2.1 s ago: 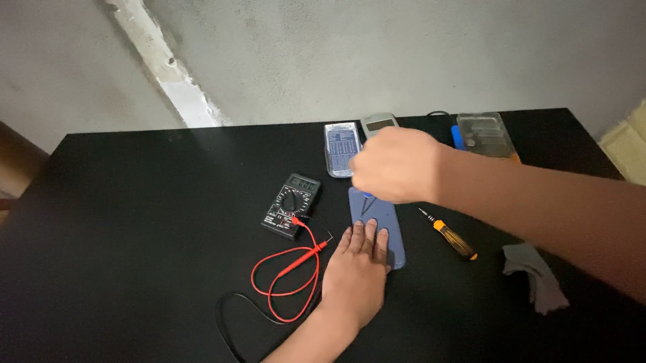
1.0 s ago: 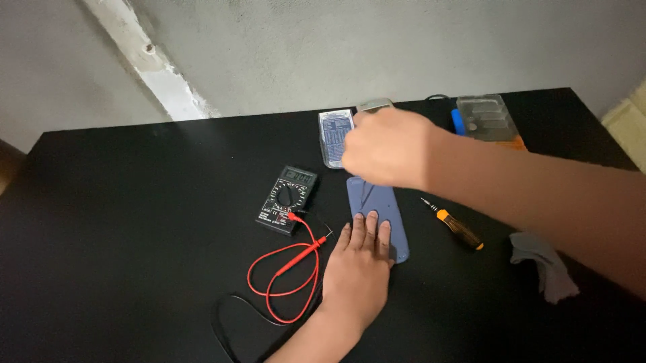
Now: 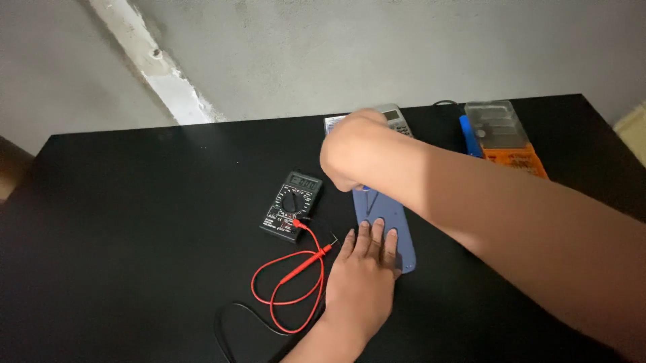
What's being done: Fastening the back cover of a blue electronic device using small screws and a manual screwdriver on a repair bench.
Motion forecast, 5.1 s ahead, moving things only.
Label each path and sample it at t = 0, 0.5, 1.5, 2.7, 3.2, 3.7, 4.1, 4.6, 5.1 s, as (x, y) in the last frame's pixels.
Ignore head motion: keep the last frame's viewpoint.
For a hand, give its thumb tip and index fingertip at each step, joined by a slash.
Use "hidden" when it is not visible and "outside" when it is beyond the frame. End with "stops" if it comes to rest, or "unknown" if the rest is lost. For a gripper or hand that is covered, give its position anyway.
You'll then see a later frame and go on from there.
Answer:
blue-handled screwdriver: (366, 190) (373, 191) (534, 127) (542, 116) (568, 109) (600, 99) (582, 130) (582, 132) (603, 158)
tiny screw: hidden hidden hidden hidden hidden hidden (431, 86) (444, 95) (458, 121)
left hand: (396, 270)/(391, 232) (399, 271)/(393, 232) (365, 163)/(357, 168) (369, 165)/(364, 165) (367, 135)/(363, 142) (422, 109)/(412, 90) (425, 95)/(428, 84) (437, 105)/(427, 83) (447, 128)/(438, 113)
right hand: (363, 173)/(367, 181) (383, 165)/(393, 169) (533, 139)/(545, 119) (534, 133)/(541, 103) (580, 128)/(584, 95) (616, 135)/(630, 87) (601, 164)/(608, 104) (605, 173)/(613, 104) (629, 192)/(625, 125)

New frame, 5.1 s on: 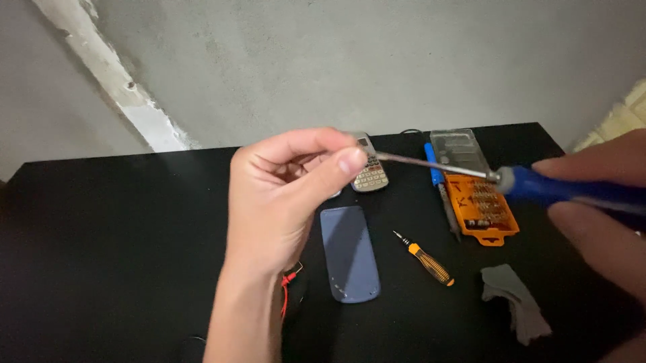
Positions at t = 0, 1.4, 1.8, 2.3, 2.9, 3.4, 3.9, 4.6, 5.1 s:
blue-handled screwdriver: (530, 185) (588, 152) (589, 153) (593, 148) (465, 220) (414, 238) (399, 245) (389, 254) (373, 270)
tiny screw: (369, 153) (441, 213) (443, 214) (435, 203) (388, 267) (380, 282) hidden hidden hidden
left hand: (360, 159)/(352, 146) (458, 211)/(440, 210) (455, 212)/(441, 212) (448, 239)/(420, 164) (369, 292)/(364, 265) (366, 299)/(364, 270) stops
right hand: (554, 217)/(545, 154) (604, 144)/(608, 111) (618, 144)/(599, 119) (606, 135)/(596, 118) (462, 189)/(489, 158) (399, 236)/(408, 194) (377, 254)/(382, 215) (367, 264)/(368, 227) (371, 269)/(345, 236)

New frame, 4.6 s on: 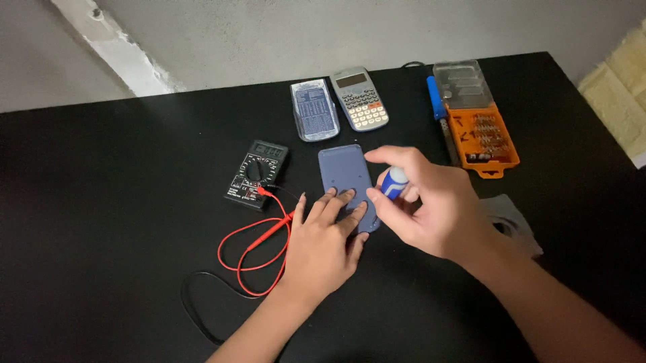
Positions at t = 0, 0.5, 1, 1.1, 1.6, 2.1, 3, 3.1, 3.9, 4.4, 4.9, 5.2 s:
blue-handled screwdriver: (392, 186) (377, 200) (376, 201) (375, 199) (379, 204) (378, 207) (376, 203) (374, 197) (375, 201) (378, 198) (374, 201) (377, 196)
left hand: (362, 236)/(364, 206) (367, 234)/(365, 207) (365, 232)/(362, 214) (365, 230)/(362, 214) (365, 231)/(364, 206) (365, 232)/(364, 208) (366, 231)/(356, 194) stops
right hand: (369, 197)/(371, 159) (375, 199)/(347, 167) (361, 211)/(357, 188) (364, 210)/(357, 184) (384, 199)/(361, 185) (376, 214)/(357, 189) (385, 203)/(352, 179) (384, 200)/(357, 168) (372, 202)/(357, 183) (387, 193)/(354, 168) (377, 200)/(356, 181) (388, 195)/(357, 170)

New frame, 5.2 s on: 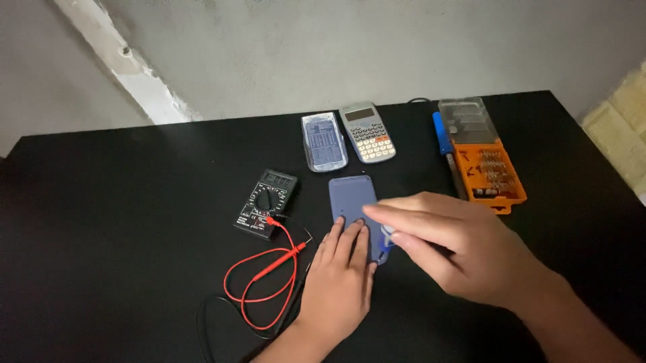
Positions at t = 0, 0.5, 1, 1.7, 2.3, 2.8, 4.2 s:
blue-handled screwdriver: (388, 237) (386, 240) (384, 243) (388, 250) (390, 245) (400, 248) (389, 244)
right hand: (398, 236)/(368, 211) (383, 241)/(373, 221) (392, 242)/(359, 220) (396, 244)/(359, 222) (390, 249)/(364, 221) (378, 264)/(370, 229) (387, 248)/(361, 219)

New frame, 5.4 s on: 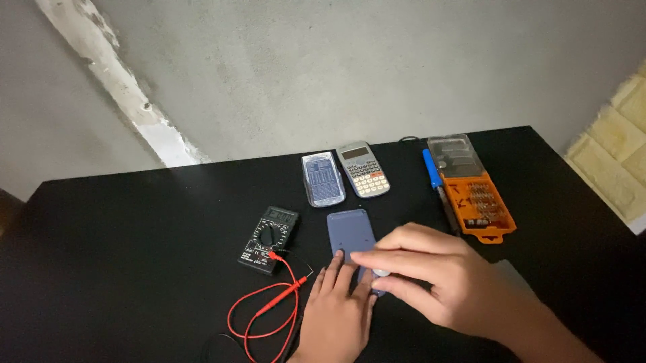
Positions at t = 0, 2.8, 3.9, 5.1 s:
left hand: (373, 300)/(371, 267) (362, 354)/(358, 341) (384, 297)/(366, 248) (375, 299)/(362, 248)
right hand: (376, 282)/(354, 254) (385, 274)/(361, 250) (375, 281)/(362, 252) (382, 256)/(356, 231)

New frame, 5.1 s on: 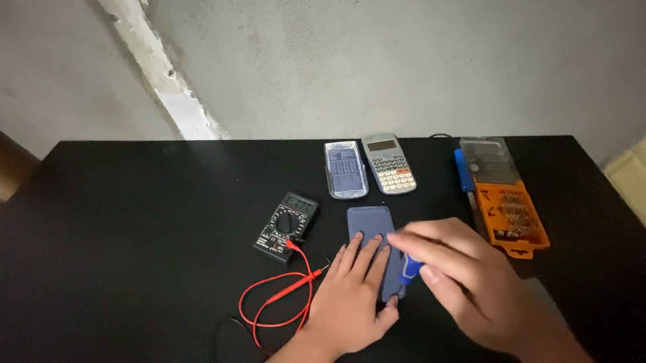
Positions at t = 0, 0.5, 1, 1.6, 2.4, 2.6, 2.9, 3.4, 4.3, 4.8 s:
blue-handled screwdriver: (411, 267) (409, 263) (415, 263) (413, 268) (418, 270) (412, 275) (420, 268) (419, 281) (411, 270) (407, 271)
right hand: (420, 261)/(393, 230) (417, 259)/(399, 227) (416, 256)/(396, 229) (412, 261)/(402, 240) (413, 277)/(397, 252) (419, 284)/(384, 243) (412, 282)/(402, 261) (426, 261)/(416, 257) (410, 272)/(390, 245) (415, 266)/(388, 235)

